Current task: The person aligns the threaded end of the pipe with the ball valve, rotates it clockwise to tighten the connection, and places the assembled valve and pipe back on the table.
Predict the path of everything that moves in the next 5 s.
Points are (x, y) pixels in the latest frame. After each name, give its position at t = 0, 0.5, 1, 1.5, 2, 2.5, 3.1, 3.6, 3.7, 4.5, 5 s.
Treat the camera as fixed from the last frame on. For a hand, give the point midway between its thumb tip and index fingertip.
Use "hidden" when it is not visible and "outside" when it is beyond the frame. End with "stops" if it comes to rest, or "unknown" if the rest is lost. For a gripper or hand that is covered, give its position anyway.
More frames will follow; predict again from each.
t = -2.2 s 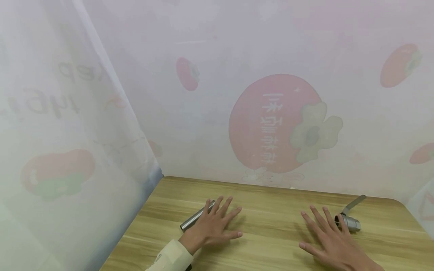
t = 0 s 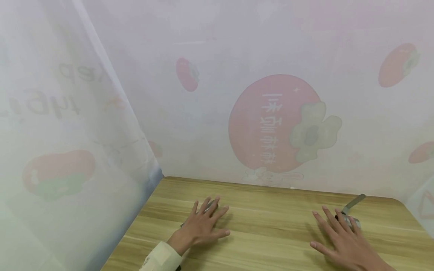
right hand: (302, 224) (305, 225) (310, 225) (313, 224) (314, 223) (316, 223) (318, 223) (320, 223) (320, 222) (322, 220) (325, 221)

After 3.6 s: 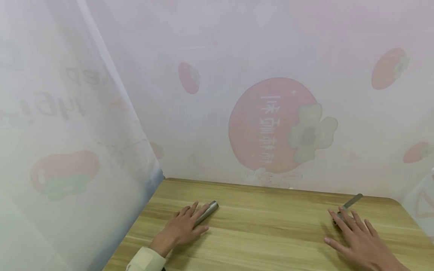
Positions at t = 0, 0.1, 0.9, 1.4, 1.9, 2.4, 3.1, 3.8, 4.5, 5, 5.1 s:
right hand: (318, 222) (318, 221) (320, 219) (323, 220) (327, 219) (329, 219) stops

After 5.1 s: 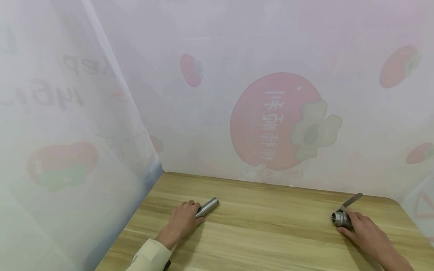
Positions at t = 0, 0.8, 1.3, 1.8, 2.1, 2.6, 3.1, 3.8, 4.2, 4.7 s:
steel threaded pipe: (200, 212) (200, 212) (200, 212) (200, 212) (201, 212) (203, 212) (205, 211) (208, 213) stops
left hand: (194, 213) (194, 213) (194, 214) (194, 214) (194, 213) (196, 213) (199, 212) (200, 213) (202, 214) (204, 214)

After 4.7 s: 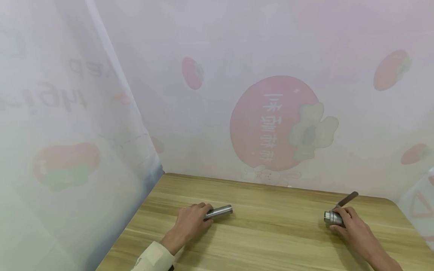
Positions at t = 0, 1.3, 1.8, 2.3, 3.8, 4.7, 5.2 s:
steel threaded pipe: (211, 215) (215, 215) (217, 215) (219, 216) (224, 216) (233, 216) (239, 215)
steel ball valve with lever handle: (336, 218) (330, 217) (327, 216) (326, 215) (319, 215) (315, 216) (312, 216)
left hand: (204, 214) (209, 214) (211, 215) (212, 215) (217, 216) (226, 215) (231, 215)
right hand: (321, 217) (317, 217) (314, 215) (313, 213) (306, 213) (301, 215) (299, 215)

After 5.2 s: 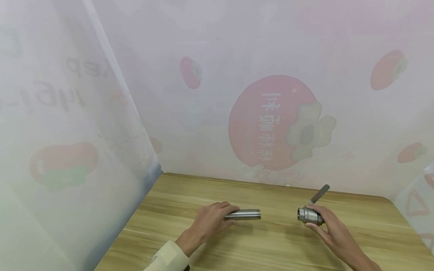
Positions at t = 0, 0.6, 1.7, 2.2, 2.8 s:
steel threaded pipe: (237, 215) (241, 216) (246, 215) (248, 215) (252, 215)
steel ball valve with lever handle: (310, 215) (307, 214) (306, 215) (303, 217) (299, 218)
left hand: (229, 214) (233, 215) (237, 215) (239, 214) (242, 215)
right hand: (297, 214) (296, 212) (293, 214) (291, 215) (287, 216)

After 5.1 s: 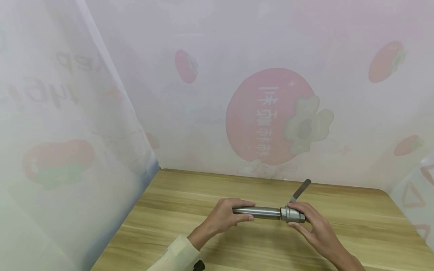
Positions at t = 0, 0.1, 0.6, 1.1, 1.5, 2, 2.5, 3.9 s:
left hand: (246, 210) (246, 211) (247, 210) (247, 209) (243, 210) (243, 210) (244, 211) (242, 201)

